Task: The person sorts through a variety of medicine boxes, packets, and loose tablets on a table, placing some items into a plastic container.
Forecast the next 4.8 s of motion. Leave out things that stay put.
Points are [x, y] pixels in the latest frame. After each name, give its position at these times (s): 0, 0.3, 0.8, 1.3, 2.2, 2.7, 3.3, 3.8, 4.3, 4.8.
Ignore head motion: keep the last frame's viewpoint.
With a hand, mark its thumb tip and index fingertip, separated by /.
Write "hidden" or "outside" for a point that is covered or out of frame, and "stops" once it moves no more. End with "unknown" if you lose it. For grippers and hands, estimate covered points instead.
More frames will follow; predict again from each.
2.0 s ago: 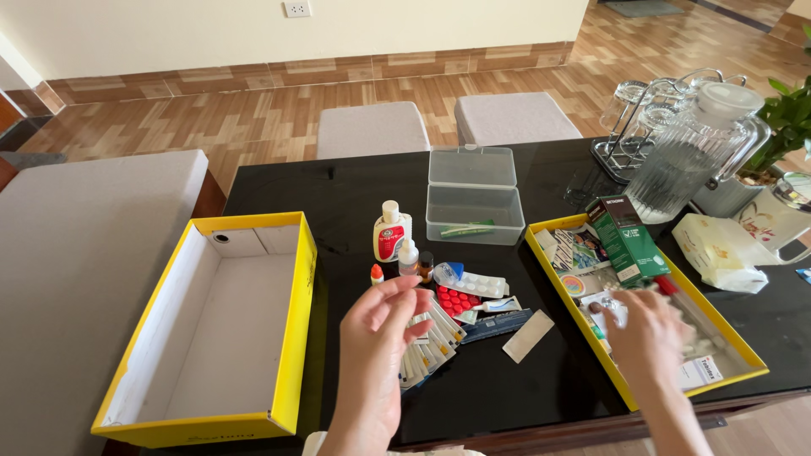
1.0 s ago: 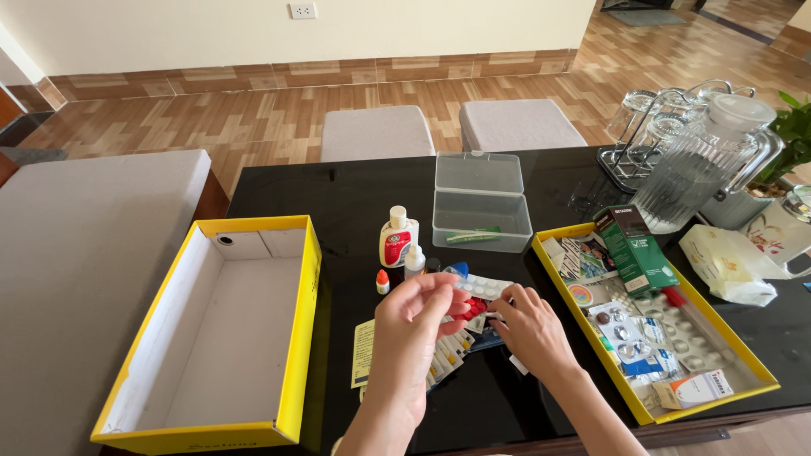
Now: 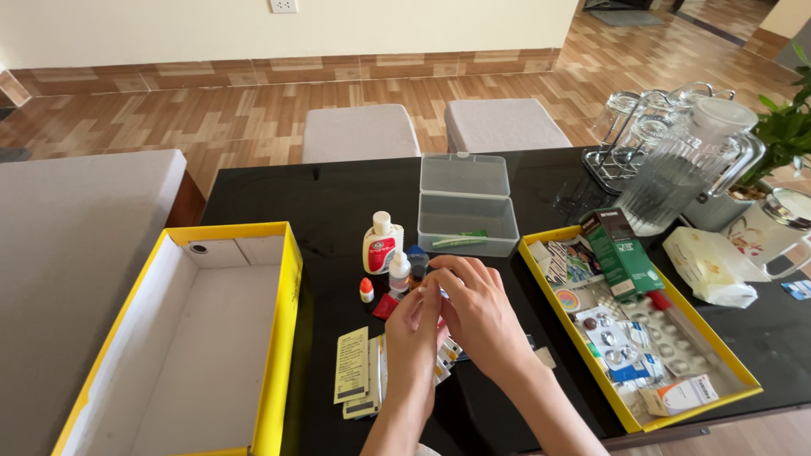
small white ointment tube: [440, 291] [422, 292] [402, 286] [398, 295] [394, 286] [394, 284] [409, 286] [406, 288] [395, 290] [397, 286]
left hand: [428, 283]/[449, 287] [404, 287]/[433, 288] [378, 284]/[406, 276] [377, 284]/[404, 275] [383, 285]/[399, 277] [380, 286]/[396, 279] [402, 290]/[411, 281] [404, 294]/[404, 274] [389, 290]/[393, 271] [386, 291]/[391, 271]
right hand: [437, 302]/[432, 282] [422, 306]/[418, 282] [463, 280]/[449, 274] [454, 286]/[443, 287] [468, 285]/[456, 286] [469, 284]/[454, 285] [478, 278]/[460, 286] [476, 281]/[459, 270] [467, 291]/[458, 283] [473, 291]/[467, 270]

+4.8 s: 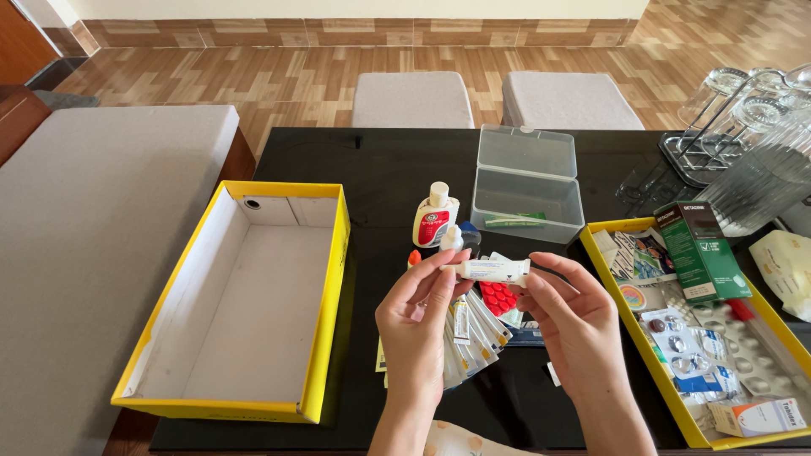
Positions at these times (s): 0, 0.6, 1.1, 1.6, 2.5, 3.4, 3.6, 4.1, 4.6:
small white ointment tube: [493, 270] [522, 288] [516, 278] [513, 279] [519, 298] [565, 266] [648, 275] [709, 371] [689, 381]
left hand: [449, 272]/[454, 251] [496, 304]/[504, 290] [510, 310]/[504, 286] [506, 308]/[503, 286] [518, 320]/[509, 297] [472, 294]/[478, 304] [462, 291]/[473, 303] [460, 294]/[470, 306] [460, 298]/[468, 305]
right hand: [539, 282]/[534, 259] [560, 271]/[557, 250] [527, 292]/[509, 274] [526, 285]/[509, 269] [529, 277]/[512, 290] [567, 270]/[548, 266] [651, 285]/[649, 281] [703, 361]/[716, 357] [681, 391]/[700, 378]

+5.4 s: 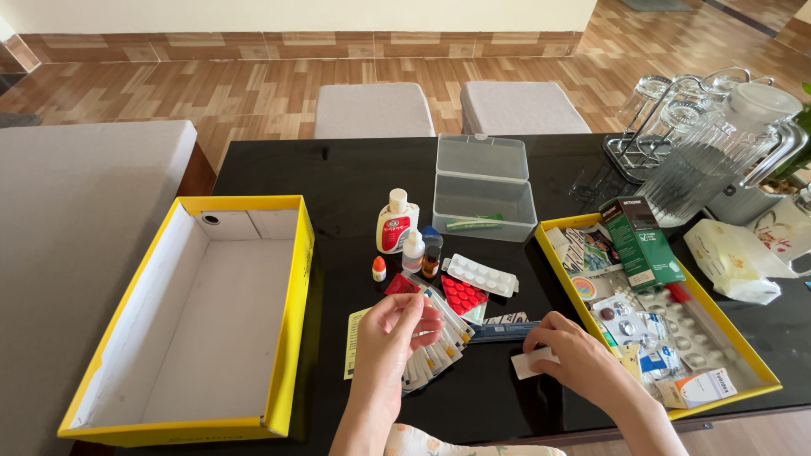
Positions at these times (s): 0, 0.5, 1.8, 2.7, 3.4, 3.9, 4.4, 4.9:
large Zilgo bandage packet: [535, 362] [509, 324] [453, 300] [468, 309] [474, 316] [473, 313] [465, 314] [448, 316]
left hand: [420, 296]/[429, 305] [429, 301]/[440, 316] [463, 318]/[459, 302] [460, 314]/[465, 302] [476, 333]/[473, 307] [447, 309]/[456, 301] [443, 310]/[443, 298] [427, 307]/[428, 297]
right hand: [533, 367]/[528, 348] [524, 332]/[526, 319] [464, 338]/[462, 306] [484, 321]/[463, 320] [487, 314]/[485, 310] [503, 305]/[489, 306] [501, 305]/[488, 304] [519, 318]/[520, 301]

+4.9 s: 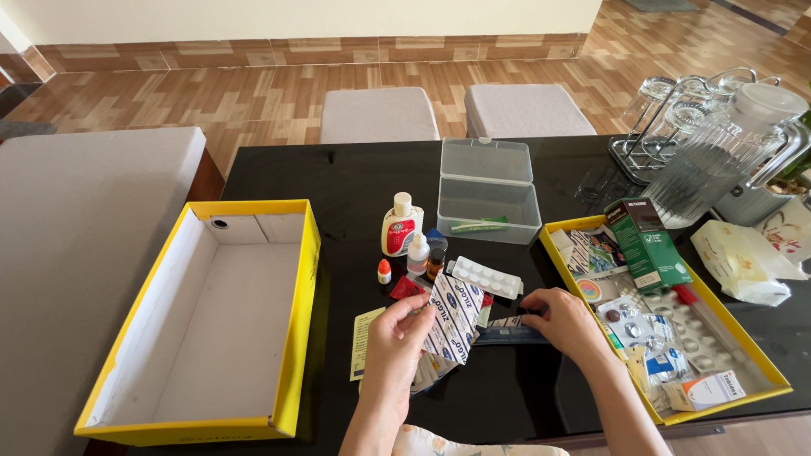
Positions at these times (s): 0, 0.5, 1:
narrow printed bandage strip: [507, 322] [510, 326] [535, 313]
right hand: [524, 321]/[526, 303] [513, 335]/[520, 317] [549, 318]/[551, 304]

